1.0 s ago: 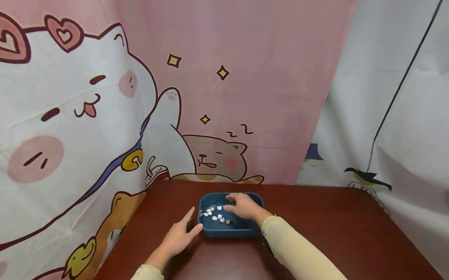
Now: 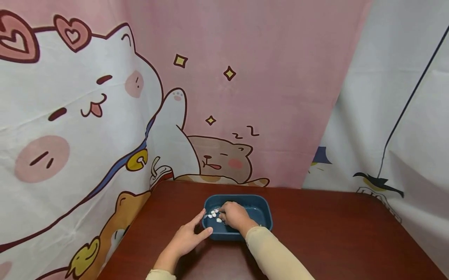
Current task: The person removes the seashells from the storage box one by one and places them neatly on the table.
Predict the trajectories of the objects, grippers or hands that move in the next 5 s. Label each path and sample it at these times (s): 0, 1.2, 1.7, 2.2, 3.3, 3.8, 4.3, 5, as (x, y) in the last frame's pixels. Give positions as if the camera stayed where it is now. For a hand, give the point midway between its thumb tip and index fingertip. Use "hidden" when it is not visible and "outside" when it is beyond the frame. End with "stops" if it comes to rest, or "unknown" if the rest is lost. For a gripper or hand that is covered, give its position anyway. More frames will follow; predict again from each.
small pale lilac seashell: hidden (225, 215) hidden hidden hidden hidden (226, 208) (273, 190)
right hand: (224, 215) (229, 215) (227, 217) (227, 217) (227, 214) (226, 212) (229, 206) (277, 191)

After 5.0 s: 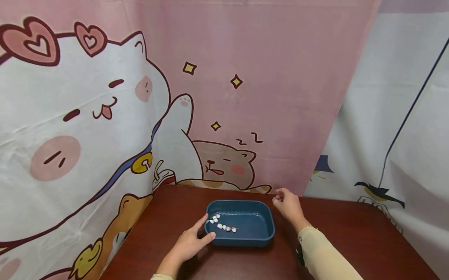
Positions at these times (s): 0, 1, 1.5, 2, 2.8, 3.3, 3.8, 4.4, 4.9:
small pale lilac seashell: (276, 197) (273, 214) stops
right hand: (279, 198) (277, 215) (277, 215) (277, 216) (277, 216) (277, 215) (272, 203) (248, 209) (247, 216)

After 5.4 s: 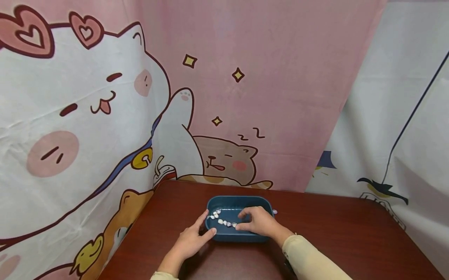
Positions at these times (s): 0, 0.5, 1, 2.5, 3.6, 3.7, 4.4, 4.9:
small pink-white seashell: (229, 224) (229, 224) (229, 224) (228, 224) (282, 192) (290, 196) (281, 213) (280, 213)
right hand: (241, 224) (241, 227) (237, 227) (231, 226) (287, 193) (296, 196) (287, 214) (288, 214)

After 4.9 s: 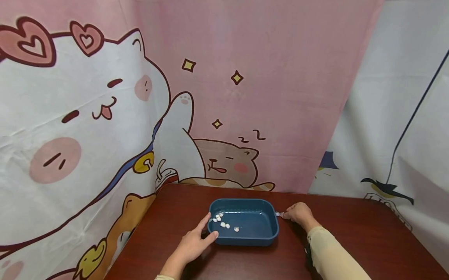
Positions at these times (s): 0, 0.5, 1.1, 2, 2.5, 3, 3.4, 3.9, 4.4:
right hand: (291, 216) (292, 215) (290, 216) (249, 218) (249, 236) (249, 238) (250, 239) (250, 241) (241, 237)

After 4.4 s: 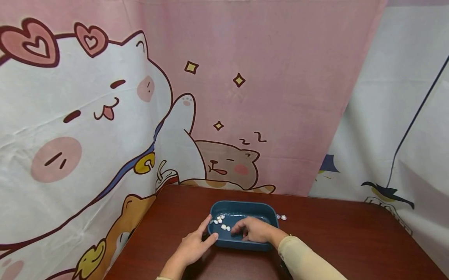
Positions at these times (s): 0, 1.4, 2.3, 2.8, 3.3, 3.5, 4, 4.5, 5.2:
right hand: (241, 239) (235, 231) (238, 229) (234, 235) (232, 236) (232, 237) (234, 236) (233, 236) (237, 231)

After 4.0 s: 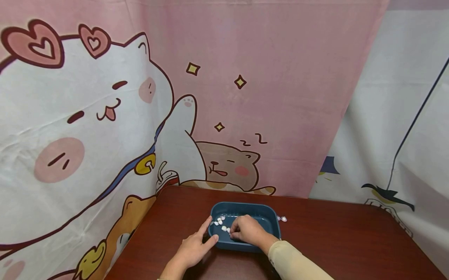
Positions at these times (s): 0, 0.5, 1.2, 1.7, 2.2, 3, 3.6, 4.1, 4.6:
right hand: (234, 237) (234, 237) (237, 233) (239, 233) (241, 231) (241, 233) (242, 233) (242, 232) (246, 234)

